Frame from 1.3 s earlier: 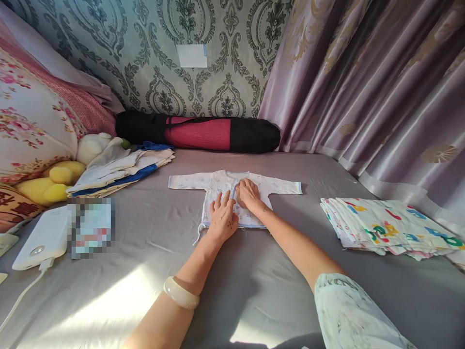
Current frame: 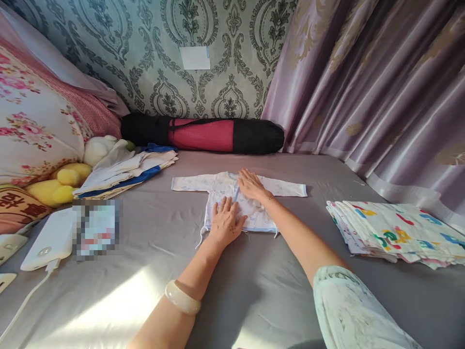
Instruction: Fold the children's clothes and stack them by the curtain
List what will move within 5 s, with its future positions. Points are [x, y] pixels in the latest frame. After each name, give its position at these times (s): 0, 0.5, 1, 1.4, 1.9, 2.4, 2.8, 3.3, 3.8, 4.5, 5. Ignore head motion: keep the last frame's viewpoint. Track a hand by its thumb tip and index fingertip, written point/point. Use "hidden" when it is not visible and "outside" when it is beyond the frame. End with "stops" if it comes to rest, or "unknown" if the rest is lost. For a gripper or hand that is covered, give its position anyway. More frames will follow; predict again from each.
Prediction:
left hand: [244, 216]/[237, 204] [235, 215]/[224, 202] [232, 208]/[232, 196] [235, 214]/[236, 202] [236, 221]/[236, 209] [231, 218]/[230, 205] [206, 215]/[200, 217] [187, 221]/[181, 226] [220, 196]/[220, 196] [244, 202]/[241, 200] [252, 193]/[249, 184]
right hand: [238, 180]/[240, 173] [218, 184]/[218, 176] [245, 183]/[243, 174] [243, 215]/[239, 202] [256, 236]/[245, 226] [265, 221]/[265, 205] [263, 220]/[263, 204] [262, 221]/[262, 205] [259, 215]/[261, 202] [251, 202]/[247, 194] [254, 186]/[250, 178]

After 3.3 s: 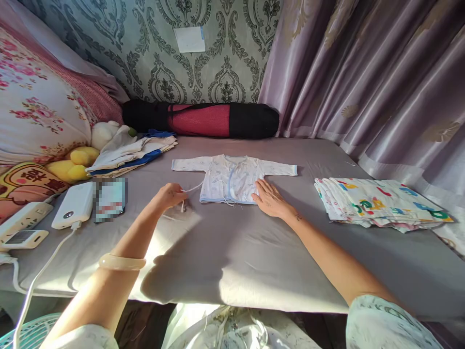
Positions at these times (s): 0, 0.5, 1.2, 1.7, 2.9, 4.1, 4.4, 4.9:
left hand: [186, 194]/[181, 198] [215, 171]/[215, 172] [237, 179]/[236, 179] [246, 172]/[245, 165] [251, 175]/[246, 165] [265, 173]/[260, 161] [266, 175]/[261, 163] [238, 166]/[236, 160]
right hand: [253, 194]/[255, 183] [250, 189]/[253, 179] [244, 179]/[241, 173] [248, 166]/[246, 160] [293, 167]/[293, 164] [292, 151]/[290, 151] [282, 147]/[279, 147] [264, 150]/[261, 149]

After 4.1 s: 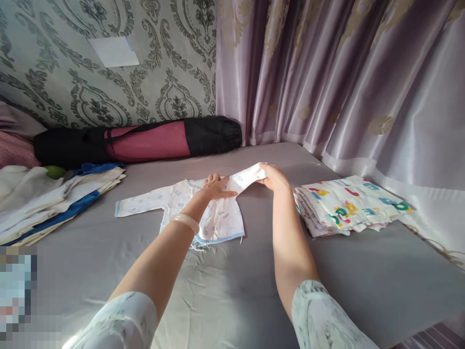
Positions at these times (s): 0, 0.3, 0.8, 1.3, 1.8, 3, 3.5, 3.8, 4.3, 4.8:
left hand: [236, 193]/[229, 178] [237, 195]/[231, 180] [204, 191]/[202, 183] [195, 201]/[195, 184] [197, 198]/[199, 189] [168, 197]/[167, 193] [152, 197]/[153, 195] [130, 201]/[124, 201] [123, 205]/[123, 207] unknown
right hand: [259, 164]/[257, 165] [247, 162]/[244, 163] [230, 168]/[226, 168] [214, 172]/[207, 175] [215, 186]/[221, 176] [208, 184]/[221, 176] [185, 199]/[192, 187] [183, 195]/[189, 191] [170, 183]/[172, 186] [172, 185]/[172, 184]

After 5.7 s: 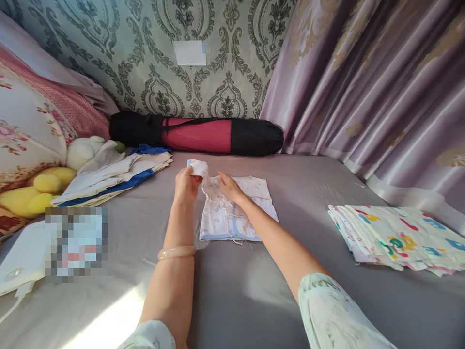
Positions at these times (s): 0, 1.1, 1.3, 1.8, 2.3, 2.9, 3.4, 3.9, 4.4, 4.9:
left hand: [193, 166]/[194, 165] [218, 189]/[221, 180] [218, 189]/[221, 179] [231, 187]/[234, 178] [232, 189]/[231, 181] [233, 189]/[230, 181] [230, 187]/[223, 179] [228, 187]/[223, 179] [234, 198]/[234, 187] [233, 210]/[232, 197]
right hand: [219, 178]/[214, 173] [249, 185]/[248, 183] [250, 188]/[251, 182] [236, 189]/[234, 178] [235, 190]/[234, 182] [239, 189]/[238, 182] [246, 185]/[252, 177] [247, 185]/[251, 178] [238, 198]/[236, 187] [240, 212]/[239, 197]

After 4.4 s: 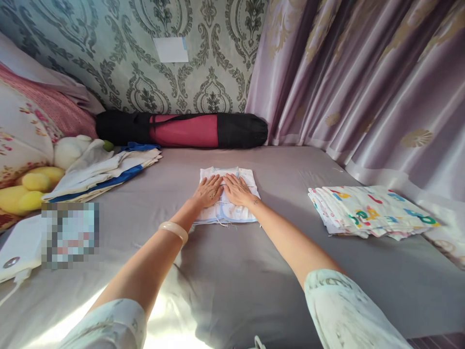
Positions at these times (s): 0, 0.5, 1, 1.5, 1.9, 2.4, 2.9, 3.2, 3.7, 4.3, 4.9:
white baby shirt with blue trim: [227, 195] [227, 195] [227, 195] [227, 195] [227, 195] [226, 197] [226, 195] [227, 191] [227, 183] stops
left hand: [222, 188]/[222, 178] [220, 198]/[220, 186] [220, 205]/[221, 193] [219, 214]/[220, 199] [205, 226]/[205, 213] [190, 225]/[194, 228] [199, 218]/[205, 214] [203, 205]/[205, 203] [204, 183]/[208, 179] [205, 172]/[204, 171] [199, 168]/[198, 167]
right hand: [225, 187]/[224, 178] [226, 199]/[226, 186] [226, 203]/[225, 191] [234, 213]/[229, 200] [249, 225]/[244, 215] [263, 220]/[255, 223] [260, 214]/[249, 210] [259, 210]/[251, 208] [256, 185]/[246, 180] [252, 173]/[250, 168] [254, 173]/[255, 168]

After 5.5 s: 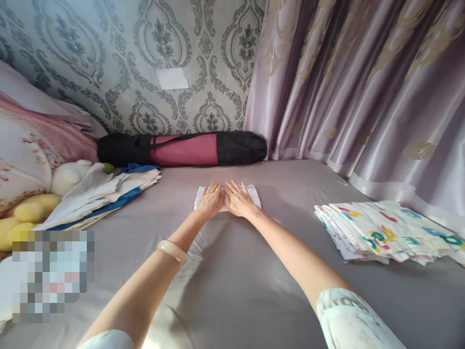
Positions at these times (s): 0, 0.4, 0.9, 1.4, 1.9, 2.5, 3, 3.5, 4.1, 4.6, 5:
left hand: [222, 195]/[224, 187] [223, 199]/[223, 191] [220, 197]/[219, 189] [217, 200]/[214, 191] [217, 200]/[214, 191] [210, 195]/[208, 190] [208, 196]/[207, 190] [206, 195]/[208, 191] [196, 191]/[199, 189] [188, 189]/[197, 189] [188, 187]/[197, 187]
right hand: [226, 197]/[223, 188] [227, 199]/[224, 190] [232, 196]/[231, 186] [239, 198]/[240, 189] [239, 198]/[240, 189] [238, 196]/[240, 188] [238, 195]/[242, 187] [220, 197]/[221, 189] [210, 197]/[213, 188] [208, 198]/[213, 189] [195, 199]/[198, 189]

